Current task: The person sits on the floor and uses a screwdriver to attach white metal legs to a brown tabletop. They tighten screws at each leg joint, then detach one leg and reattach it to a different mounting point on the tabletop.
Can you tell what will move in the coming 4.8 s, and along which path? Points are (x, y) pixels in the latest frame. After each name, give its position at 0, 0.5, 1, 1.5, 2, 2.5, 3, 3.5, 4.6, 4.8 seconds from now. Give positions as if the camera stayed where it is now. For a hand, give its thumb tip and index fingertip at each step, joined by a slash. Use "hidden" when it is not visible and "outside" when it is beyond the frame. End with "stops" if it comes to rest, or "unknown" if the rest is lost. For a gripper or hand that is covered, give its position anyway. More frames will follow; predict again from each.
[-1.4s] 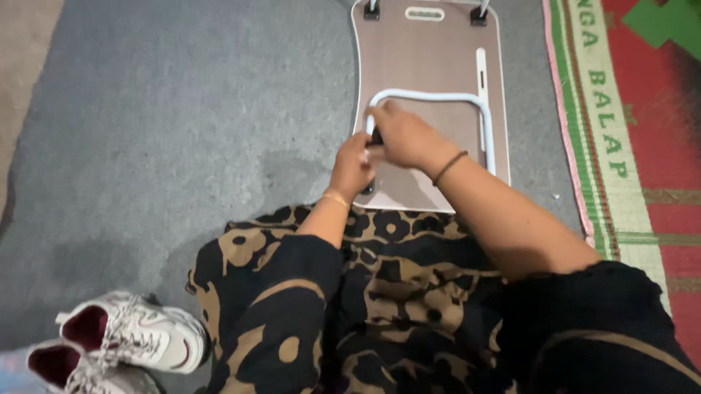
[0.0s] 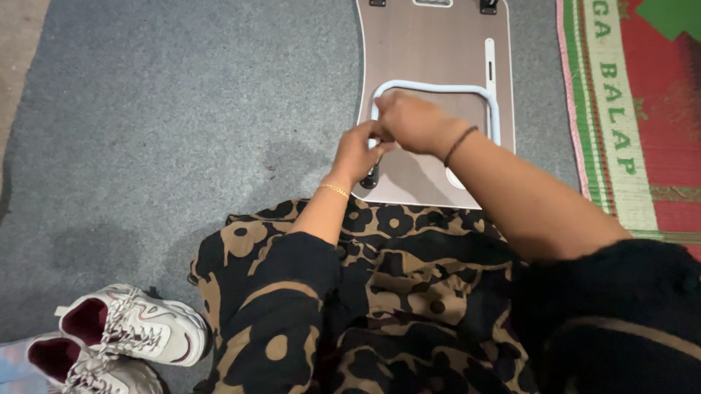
black-handled screwdriver: (380, 138) (381, 143) (385, 127) (377, 143) (375, 141) (380, 138) (385, 129) (384, 128) (407, 138) (421, 118)
left hand: (391, 149)/(385, 137) (391, 145)/(382, 136) (394, 144)/(385, 130) (385, 150)/(380, 135) (383, 147)/(378, 139) (388, 145)/(378, 134) (395, 149)/(377, 137) (403, 153)/(383, 137) (374, 162)/(375, 162) (385, 144)/(384, 143)
right hand: (387, 141)/(380, 140) (378, 132)/(386, 122) (376, 148)/(398, 113) (379, 151)/(367, 135) (381, 146)/(371, 139) (381, 149)/(375, 134) (375, 145)/(383, 111) (376, 147)/(396, 118) (429, 131)/(407, 133) (447, 112)/(424, 106)

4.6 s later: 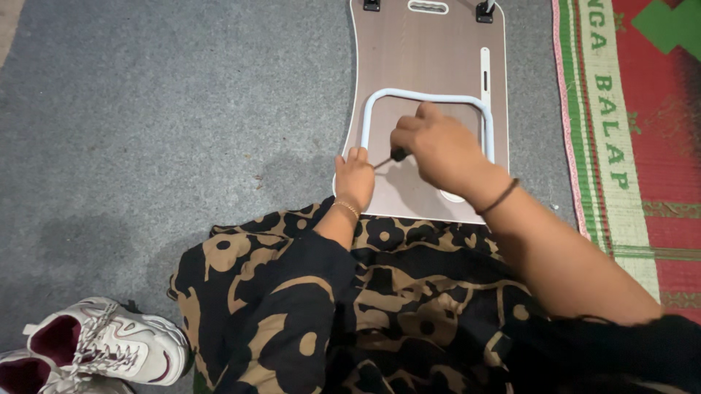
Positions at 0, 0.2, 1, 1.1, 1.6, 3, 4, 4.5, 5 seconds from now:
black-handled screwdriver: (399, 154) (414, 135) (439, 137) (439, 138) (432, 138) (377, 155) (367, 142) hidden hidden
left hand: (366, 172)/(367, 172) (377, 154)/(376, 153) (373, 147)/(372, 141) (375, 144)/(379, 147) (371, 147)/(375, 146) (275, 169)/(276, 169) (374, 153)/(380, 135) (381, 140)/(379, 129) (364, 177)/(371, 173)
right hand: (422, 149)/(398, 150) (440, 130)/(417, 124) (446, 147)/(451, 121) (446, 146)/(452, 122) (436, 146)/(439, 121) (376, 160)/(385, 137) (360, 151)/(370, 132) (341, 114)/(349, 126) (336, 127)/(355, 152)

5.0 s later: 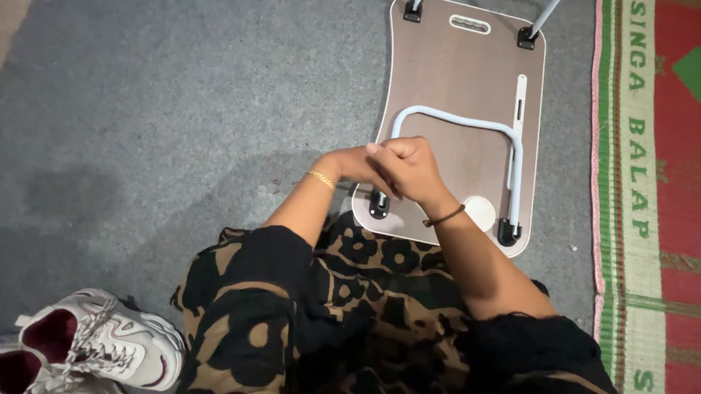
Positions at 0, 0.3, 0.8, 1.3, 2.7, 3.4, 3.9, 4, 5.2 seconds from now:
left hand: (391, 200)/(397, 195) (421, 173)/(415, 163) (405, 172)/(402, 167) (399, 179)/(397, 168) (391, 178)/(394, 165) (396, 172)/(396, 163) (411, 184)/(406, 182) (410, 179)/(405, 182) (391, 157)/(385, 144)
right hand: (374, 149)/(390, 177) (383, 139)/(406, 164) (377, 136)/(396, 164) (351, 149)/(383, 157) (380, 138)/(394, 153) (382, 142)/(405, 163) (399, 146)/(408, 173) (390, 150)/(404, 173) (338, 140)/(368, 155)

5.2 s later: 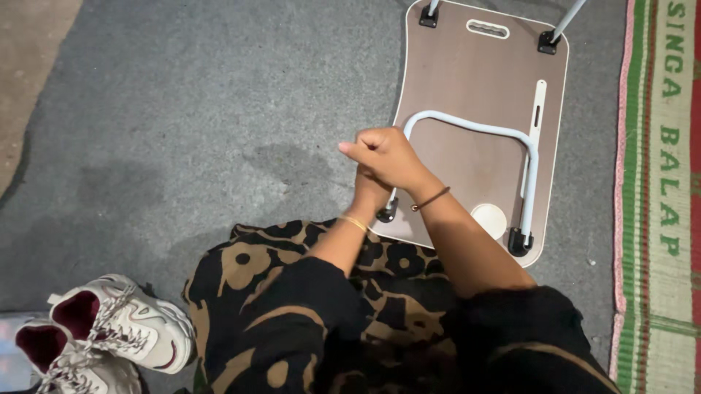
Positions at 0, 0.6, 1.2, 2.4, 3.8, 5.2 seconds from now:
black-handled screwdriver: hidden hidden hidden hidden (389, 179) (377, 187)
left hand: (399, 163)/(394, 151) (412, 171)/(408, 165) (418, 179)/(416, 170) (407, 166)/(404, 150) (399, 190)/(402, 173) (391, 193)/(387, 184)
right hand: (340, 146)/(371, 162) (369, 140)/(391, 165) (383, 162)/(415, 165) (353, 148)/(382, 161) (399, 195)/(423, 182) (376, 191)/(396, 184)

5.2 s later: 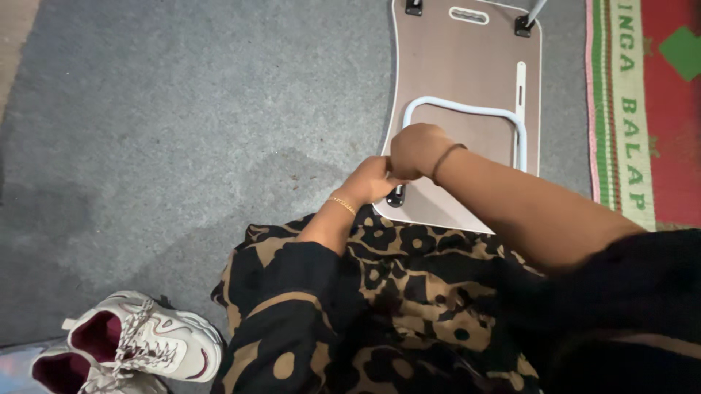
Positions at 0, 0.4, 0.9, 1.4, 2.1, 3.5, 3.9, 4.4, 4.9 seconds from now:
black-handled screwdriver: (394, 173) (408, 169) (417, 160) (399, 161) (394, 155) (435, 197) (427, 197) hidden hidden
left hand: (407, 178)/(400, 169) (421, 179)/(414, 169) (416, 174)/(420, 163) (413, 176)/(408, 157) (404, 174)/(391, 163) (380, 225)/(390, 203) (399, 212)/(399, 181) (440, 192)/(441, 186) (445, 179)/(443, 181)
right hand: (398, 177)/(415, 168) (424, 171)/(429, 170) (408, 164)/(446, 166) (411, 164)/(408, 165) (385, 171)/(382, 136) (444, 187)/(453, 186) (430, 175)/(438, 173) (420, 150)/(428, 159) (429, 158)/(439, 182)

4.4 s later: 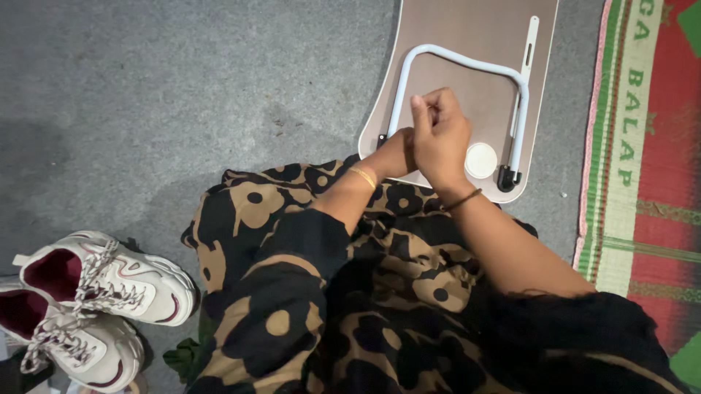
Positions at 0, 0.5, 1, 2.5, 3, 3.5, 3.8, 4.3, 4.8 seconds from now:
left hand: (432, 151)/(433, 145) (440, 136)/(437, 138) (429, 161)/(427, 148) (425, 127)/(421, 121) (422, 138)/(422, 130) (414, 147)/(408, 134) (427, 134)/(418, 127) (417, 159)/(416, 149) (409, 149)/(412, 138)
right hand: (417, 98)/(424, 109) (427, 108)/(433, 137) (417, 115)/(429, 144) (409, 108)/(417, 117) (394, 128)/(410, 141) (405, 110)/(413, 141) (404, 122)/(408, 131) (416, 121)/(425, 154) (405, 134)/(425, 119)

